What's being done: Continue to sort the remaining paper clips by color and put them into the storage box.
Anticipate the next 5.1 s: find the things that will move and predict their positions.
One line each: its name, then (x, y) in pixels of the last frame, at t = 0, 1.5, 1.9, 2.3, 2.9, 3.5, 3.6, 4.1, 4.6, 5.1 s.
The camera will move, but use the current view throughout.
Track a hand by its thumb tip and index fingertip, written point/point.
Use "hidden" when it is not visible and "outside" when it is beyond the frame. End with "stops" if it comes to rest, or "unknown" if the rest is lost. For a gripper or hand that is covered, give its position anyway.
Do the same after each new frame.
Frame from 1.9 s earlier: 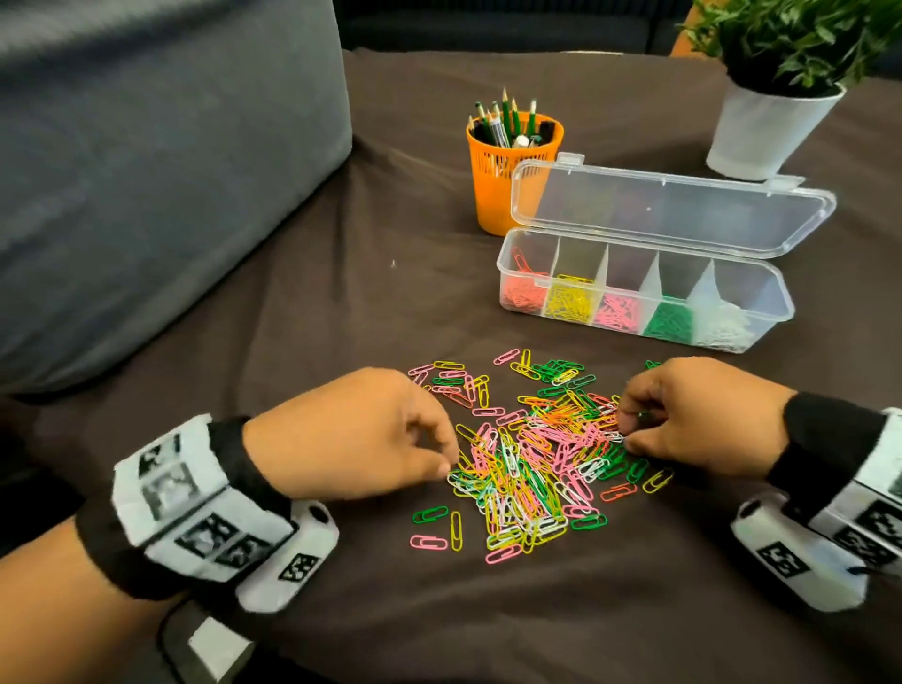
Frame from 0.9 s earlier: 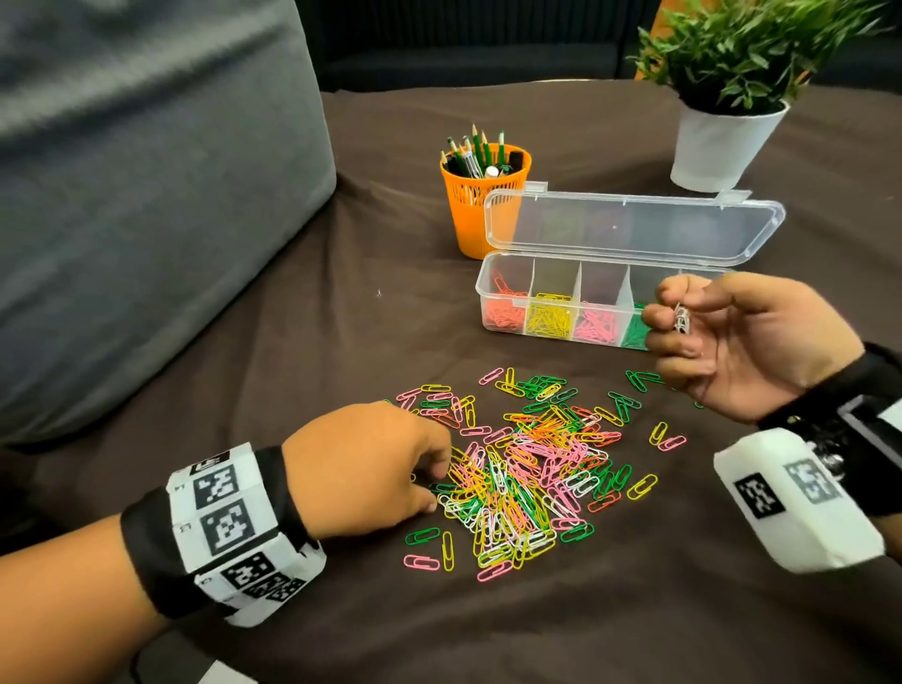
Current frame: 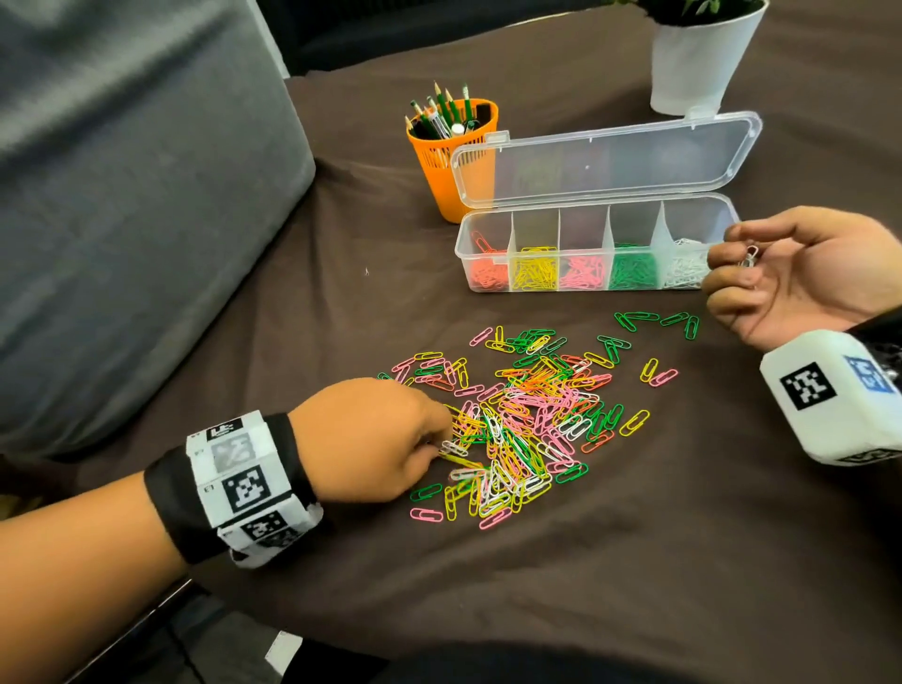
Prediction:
left hand: (438, 450)/(438, 446) (686, 118)/(695, 164) (502, 366)/(507, 361) (501, 381)/(493, 377) (527, 331)/(541, 330) (498, 319)/(513, 329) (513, 326)/(520, 328) (538, 341)/(536, 336) (521, 334)/(520, 334) (499, 320)/(503, 328)
right hand: (745, 237)/(750, 237) (729, 131)/(703, 164) (617, 353)/(603, 354) (597, 348)/(591, 355) (603, 324)/(585, 327) (600, 366)/(607, 359) (601, 344)/(601, 337) (582, 363)/(580, 359) (564, 358)/(552, 353) (506, 385)/(519, 379)

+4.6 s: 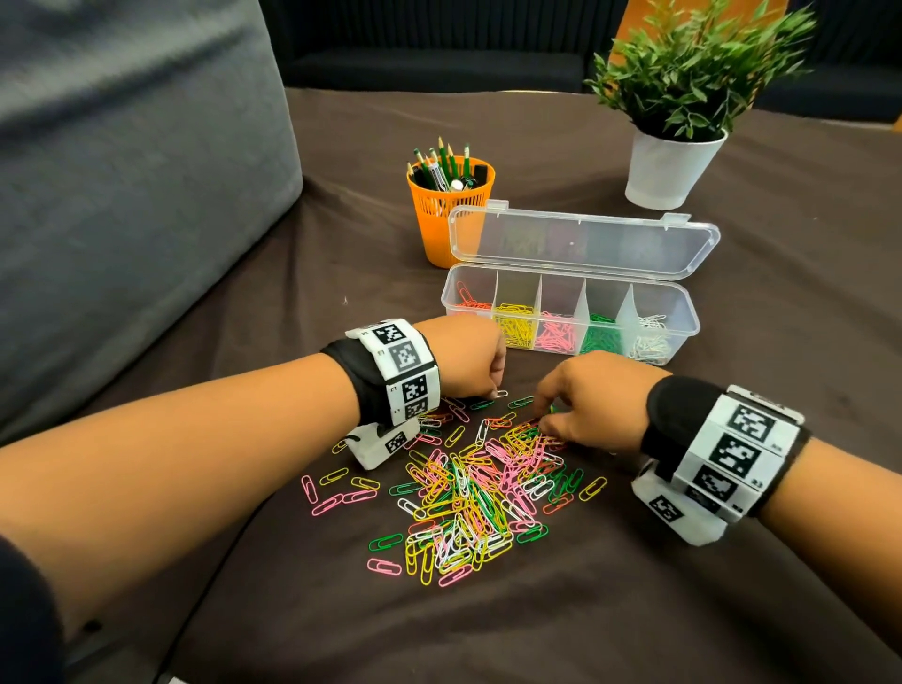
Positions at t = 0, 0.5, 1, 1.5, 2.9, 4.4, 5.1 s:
bunch of white paper clips: hidden hidden (495, 385) (464, 364) (363, 399) hidden hidden
left hand: (494, 387)/(492, 387) (474, 370)/(477, 379) (496, 379)/(488, 383) (462, 377)/(483, 355) (408, 388)/(396, 379) (429, 543)/(406, 521) (410, 477)/(394, 484)
right hand: (534, 418)/(523, 411) (477, 438)/(490, 433) (593, 354)/(594, 358) (577, 433)/(585, 436) (501, 415)/(501, 400) (499, 480)/(509, 478) (485, 510)/(476, 503)

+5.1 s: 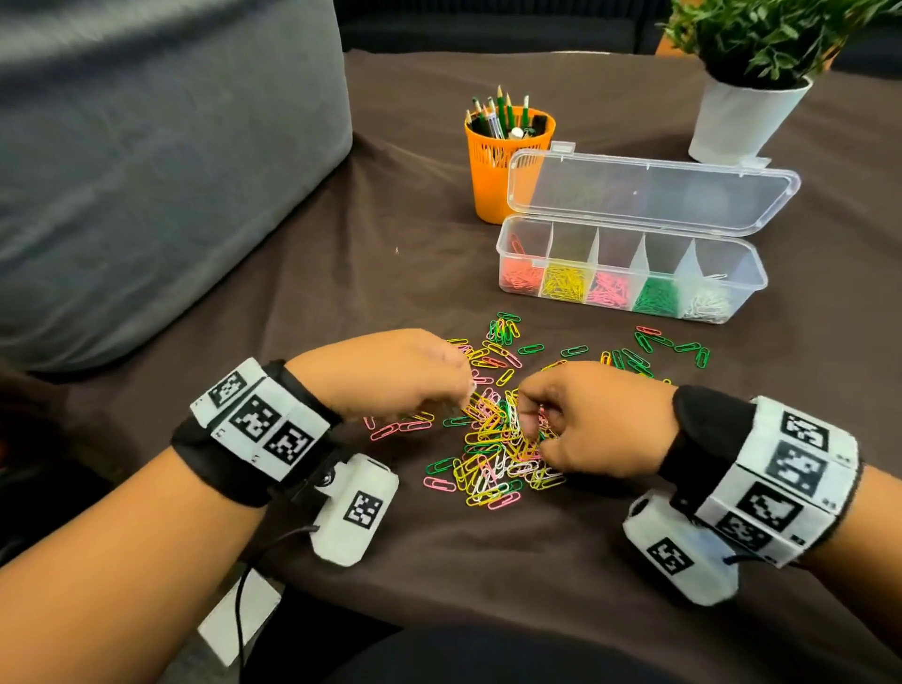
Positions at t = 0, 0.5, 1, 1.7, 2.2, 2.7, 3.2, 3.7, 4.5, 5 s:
bunch of white paper clips: hidden (427, 354) (516, 330) hidden hidden hidden hidden hidden hidden hidden
bunch of white paper clips: hidden (556, 407) (656, 321) hidden hidden hidden hidden hidden hidden hidden
left hand: (474, 401)/(457, 407) (450, 326)/(474, 327) (526, 276)/(561, 300) (765, 162)/(771, 207) (542, 334)/(558, 335) (502, 394)/(501, 387) (513, 410)/(514, 405) (488, 360)/(521, 350) unknown
right hand: (541, 442)/(532, 435) (524, 440)/(527, 446) (665, 295)/(646, 286) (766, 219)/(743, 210) (626, 368)/(619, 356) (601, 418)/(576, 411) (585, 433)/(586, 430) (628, 390)/(603, 373) (620, 410)/(630, 412) (636, 403)/(605, 364)

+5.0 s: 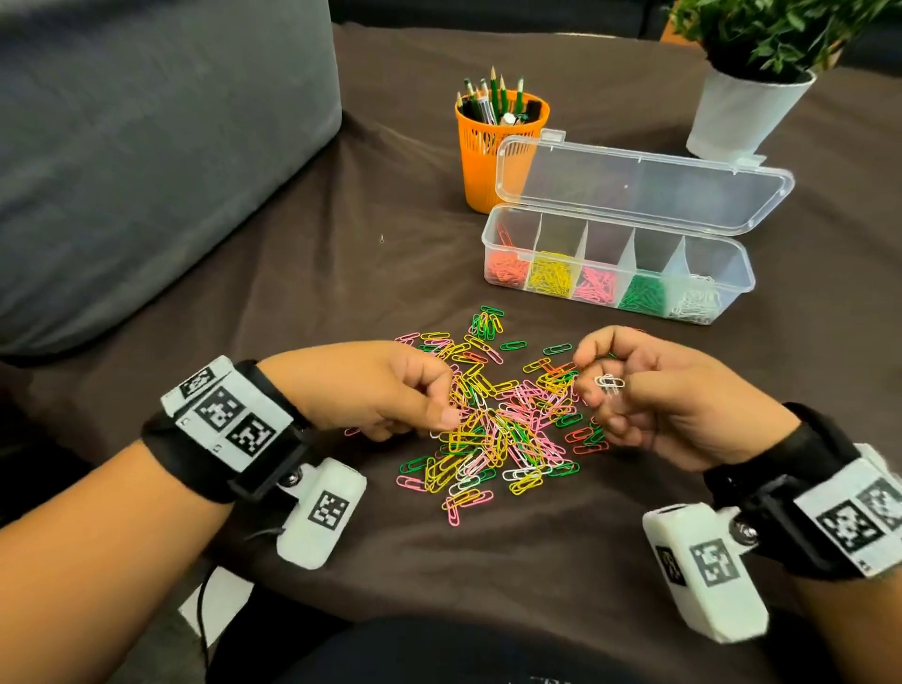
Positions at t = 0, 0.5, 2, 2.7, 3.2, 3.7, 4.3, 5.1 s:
bunch of white paper clips: hidden hidden hidden (454, 317) (692, 232) hidden hidden hidden
bunch of white paper clips: (609, 382) hidden hidden (672, 317) hidden hidden hidden hidden
left hand: (461, 431)/(437, 422) (445, 406)/(453, 392) (469, 468)/(443, 445) (463, 312)/(458, 316) (685, 211)/(705, 200) (736, 132)/(752, 215) (459, 407)/(485, 408) (451, 389)/(457, 384)
right hand: (614, 409)/(584, 367) (519, 463)/(513, 454) (527, 471)/(522, 465) (666, 324)/(657, 292) (794, 146)/(774, 200) (774, 198)/(763, 209) (539, 383)/(519, 376) (527, 391)/(534, 391)

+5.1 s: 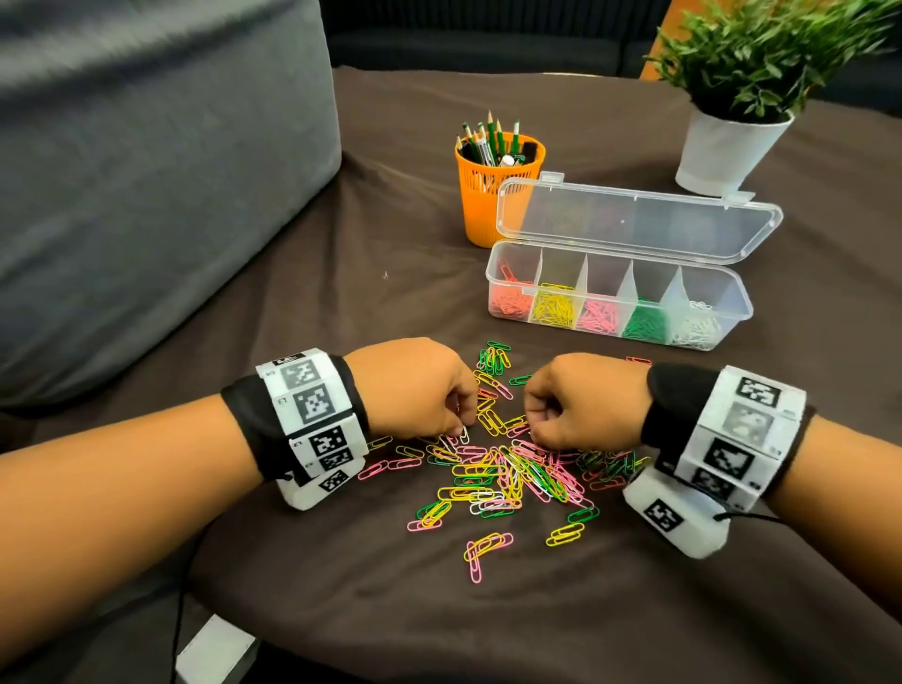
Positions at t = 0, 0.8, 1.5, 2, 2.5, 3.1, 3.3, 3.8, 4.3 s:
bunch of white paper clips: hidden hidden hidden (445, 387) hidden hidden hidden (412, 392) hidden
left hand: (464, 427)/(469, 421) (452, 438)/(450, 432) (462, 407)/(454, 404) (430, 384)/(467, 390) (396, 388)/(424, 398) (432, 434)/(431, 433) (435, 432)/(425, 432) (439, 396)/(439, 371) (480, 476)/(477, 456)
right hand: (540, 426)/(546, 427) (599, 458)/(599, 432) (612, 452)/(605, 451) (606, 394)/(596, 382) (520, 430)/(514, 429) (522, 426)/(537, 432) (534, 440)/(541, 444) (592, 397)/(571, 372) (558, 461)/(559, 463)

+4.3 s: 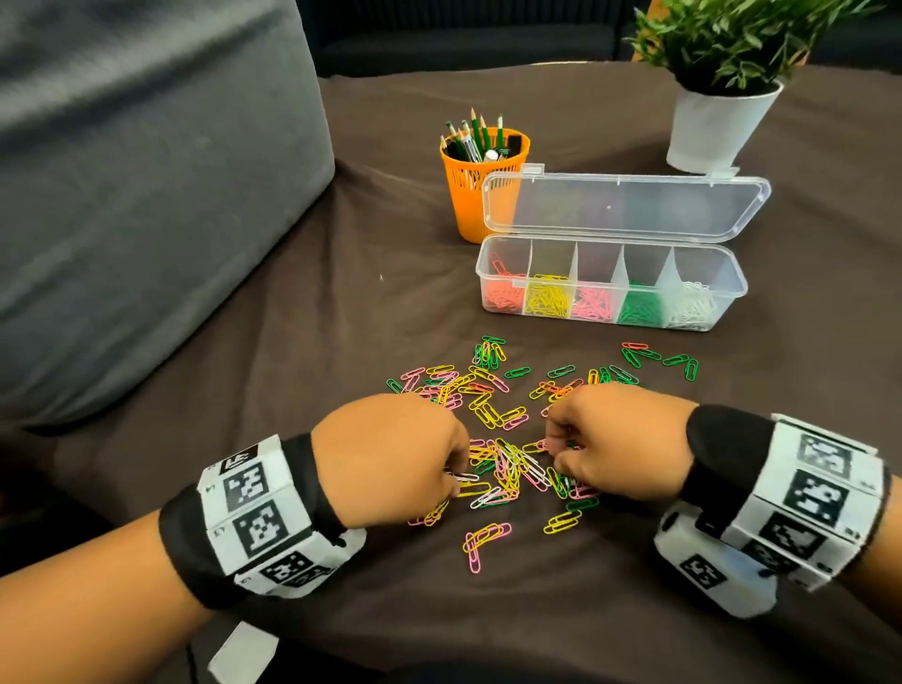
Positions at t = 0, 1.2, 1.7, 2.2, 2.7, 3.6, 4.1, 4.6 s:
bunch of white paper clips: hidden (432, 382) (581, 301) (683, 251) (671, 221) hidden hidden hidden
bunch of white paper clips: hidden (597, 370) (722, 268) hidden hidden hidden hidden hidden
left hand: (476, 469)/(473, 449) (442, 381)/(437, 380) (615, 276)/(613, 282) (678, 164)/(703, 207) (690, 137)/(718, 191) (645, 279)/(643, 277) (511, 449)/(488, 434) (478, 423)/(476, 427)
right hand: (554, 450)/(555, 452) (605, 398)/(614, 373) (729, 198)/(737, 238) (784, 190)/(762, 226) (778, 198)/(755, 226) (682, 230)/(697, 236) (532, 438)/(532, 437) (545, 463)/(532, 453)

